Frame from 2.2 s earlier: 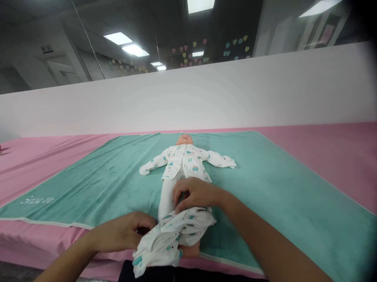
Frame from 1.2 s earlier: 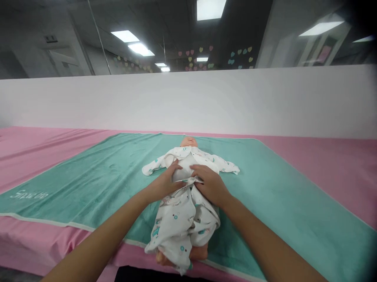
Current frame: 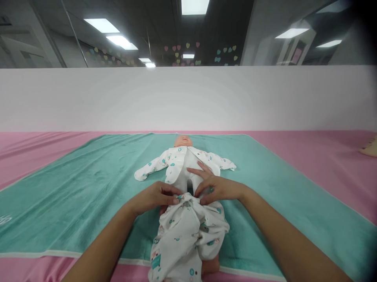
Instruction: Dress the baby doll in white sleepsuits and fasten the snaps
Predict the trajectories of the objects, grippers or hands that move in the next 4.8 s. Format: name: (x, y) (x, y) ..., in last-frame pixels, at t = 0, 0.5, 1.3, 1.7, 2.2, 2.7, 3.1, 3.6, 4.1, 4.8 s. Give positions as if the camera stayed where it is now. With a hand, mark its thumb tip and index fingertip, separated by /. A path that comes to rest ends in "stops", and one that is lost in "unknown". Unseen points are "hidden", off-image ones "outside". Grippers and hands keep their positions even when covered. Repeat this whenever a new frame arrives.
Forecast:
white patterned baby pants: (187, 234) (189, 236) (188, 231) (188, 231) (188, 230) (189, 229) (191, 228) (191, 224) (190, 222) (191, 210)
left hand: (180, 199)/(184, 200) (180, 220)/(177, 224) (172, 192)/(170, 196) (181, 197)/(183, 190) (183, 192)/(182, 189) (181, 201)/(173, 204) (179, 191)/(171, 195) (176, 181)/(173, 185) (179, 179)/(176, 171) (176, 168)/(176, 169)
right hand: (202, 206)/(196, 199) (194, 201)/(193, 203) (193, 206)/(199, 210) (193, 197)/(195, 199) (194, 199)/(197, 195) (198, 188)/(202, 187) (198, 180)/(207, 182) (203, 187)/(203, 184) (199, 177)/(201, 160) (200, 166)/(196, 165)

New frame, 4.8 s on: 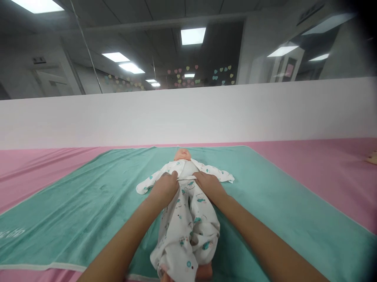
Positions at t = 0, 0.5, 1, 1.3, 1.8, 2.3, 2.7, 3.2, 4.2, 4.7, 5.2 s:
white patterned baby pants: (188, 223) (190, 219) (191, 221) (190, 221) (191, 223) (191, 223) (190, 222) (189, 212) (191, 216) stops
baby doll in white top: (185, 174) (185, 174) (185, 174) (185, 174) (185, 174) (185, 174) (185, 174) (184, 165) stops
left hand: (175, 181)/(175, 182) (176, 184)/(178, 180) (177, 182)/(174, 173) (174, 179)/(161, 166) (174, 181)/(172, 171) (175, 179)/(169, 167) (173, 177)/(173, 175) (175, 169)/(173, 169) (173, 177)/(171, 180) (172, 181)/(171, 177) (174, 182)/(169, 179)
right hand: (197, 179)/(194, 178) (194, 173)/(198, 175) (197, 177)/(196, 167) (197, 177)/(196, 167) (197, 177)/(196, 168) (197, 177)/(196, 168) (198, 176)/(196, 174) (199, 171)/(201, 176) (199, 177)/(198, 175) (198, 181)/(193, 177) (200, 184)/(195, 175)

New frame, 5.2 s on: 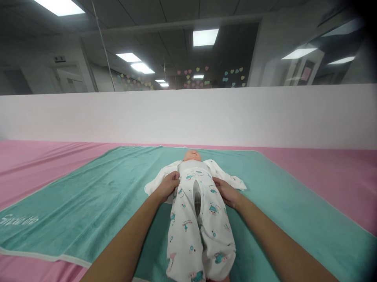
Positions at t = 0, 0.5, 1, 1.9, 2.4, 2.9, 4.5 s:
white patterned baby pants: (199, 221) (199, 221) (202, 219) (200, 218) (200, 218) (199, 218) (205, 209)
left hand: (182, 184)/(177, 180) (181, 187)/(178, 177) (180, 185)/(181, 179) (183, 173)/(184, 170) (183, 167)/(184, 170) (185, 169)/(186, 172) (184, 181)/(183, 177)
right hand: (209, 189)/(203, 178) (213, 191)/(205, 187) (211, 186)/(207, 179) (213, 176)/(211, 180) (211, 173)/(207, 177) (211, 172)/(211, 176) (215, 179)/(210, 176)

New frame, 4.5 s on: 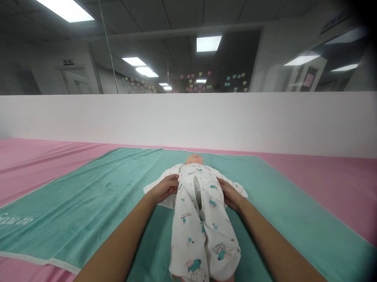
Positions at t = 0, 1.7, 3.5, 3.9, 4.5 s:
left hand: (181, 185)/(181, 181) (188, 193)/(191, 186) (189, 191)/(193, 190) (190, 192)/(193, 189) (190, 189)/(193, 183)

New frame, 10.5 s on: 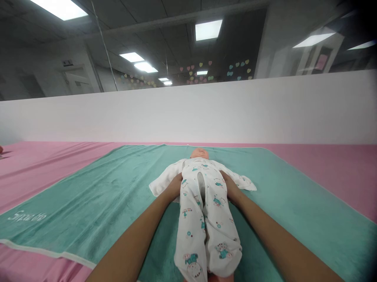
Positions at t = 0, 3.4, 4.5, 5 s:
white patterned baby pants: (206, 213) (212, 209) (207, 212) (203, 211)
left hand: (192, 180)/(196, 178) (184, 170)/(191, 174) (188, 172)/(185, 178) (185, 171)/(184, 176)
right hand: (215, 180)/(213, 178) (220, 170)/(212, 170) (216, 173)/(209, 172) (214, 178)/(210, 172)

